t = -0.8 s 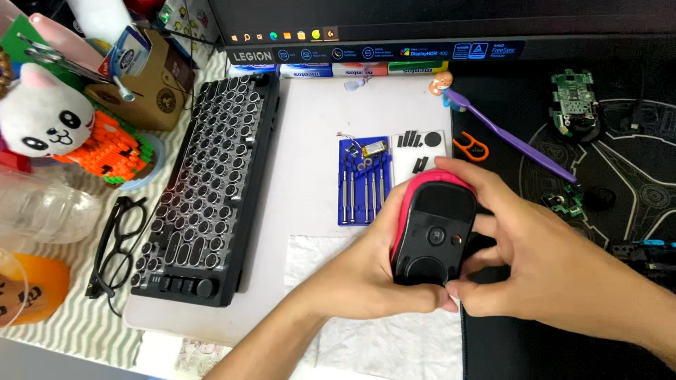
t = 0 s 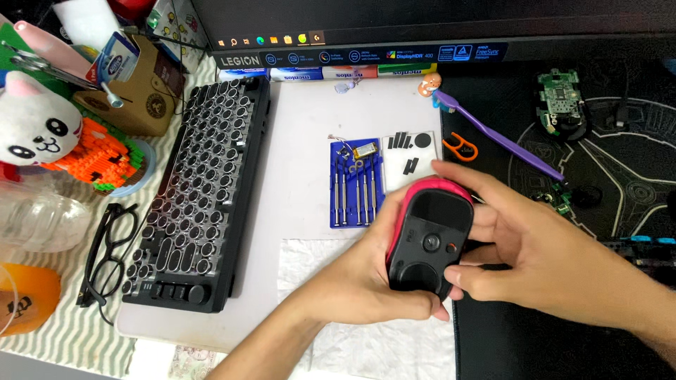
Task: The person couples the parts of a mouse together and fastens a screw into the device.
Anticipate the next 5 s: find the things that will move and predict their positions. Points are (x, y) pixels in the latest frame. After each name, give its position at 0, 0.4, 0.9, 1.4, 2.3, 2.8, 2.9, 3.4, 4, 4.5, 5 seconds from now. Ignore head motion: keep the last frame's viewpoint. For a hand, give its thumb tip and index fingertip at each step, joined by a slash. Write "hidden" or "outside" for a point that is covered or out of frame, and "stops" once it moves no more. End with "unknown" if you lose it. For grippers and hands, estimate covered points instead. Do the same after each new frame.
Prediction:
pink and black computer mouse: (430, 239) (455, 206) (463, 216) (479, 223) (454, 198) (460, 206) (459, 208) (428, 207) (440, 224) (418, 212) (429, 217)
left hand: (439, 308)/(444, 186) (441, 248)/(422, 170) (439, 255)/(438, 190) (448, 289)/(460, 209) (455, 267)/(454, 246) (439, 287)/(460, 261) (437, 285)/(461, 263) (453, 266)/(433, 194) (441, 286)/(435, 182) (433, 259)/(402, 192) (428, 250)/(414, 183)
right hand: (453, 278)/(423, 165) (452, 243)/(488, 139) (449, 251)/(491, 161) (472, 264)/(497, 156) (454, 259)/(505, 125) (464, 268)/(510, 121) (468, 273)/(504, 123) (453, 264)/(448, 173) (476, 275)/(445, 188) (452, 265)/(446, 177) (468, 264)/(451, 182)

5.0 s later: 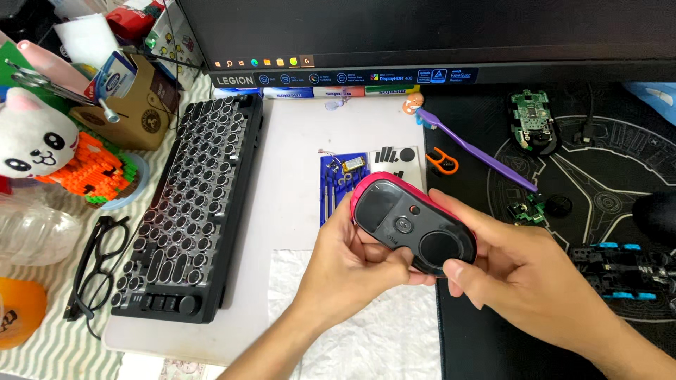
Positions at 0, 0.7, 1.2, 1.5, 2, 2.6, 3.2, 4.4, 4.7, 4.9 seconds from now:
pink and black computer mouse: (412, 226) (412, 225) (404, 225) (404, 230) (404, 233) (404, 238) (407, 243) (426, 278) (425, 320) (436, 333)
left hand: (411, 257)/(397, 194) (415, 257)/(397, 193) (422, 252)/(398, 199) (421, 256)/(389, 202) (421, 260)/(389, 202) (417, 264)/(389, 205) (418, 271)/(393, 211) (430, 238)/(417, 187) (426, 289)/(421, 238) (443, 315)/(420, 254)
right hand: (449, 270)/(431, 193) (456, 261)/(435, 193) (429, 264)/(429, 193) (434, 270)/(429, 195) (441, 277)/(435, 198) (460, 275)/(432, 209) (470, 260)/(434, 217) (470, 259)/(428, 198) (450, 289)/(418, 236) (457, 302)/(427, 257)

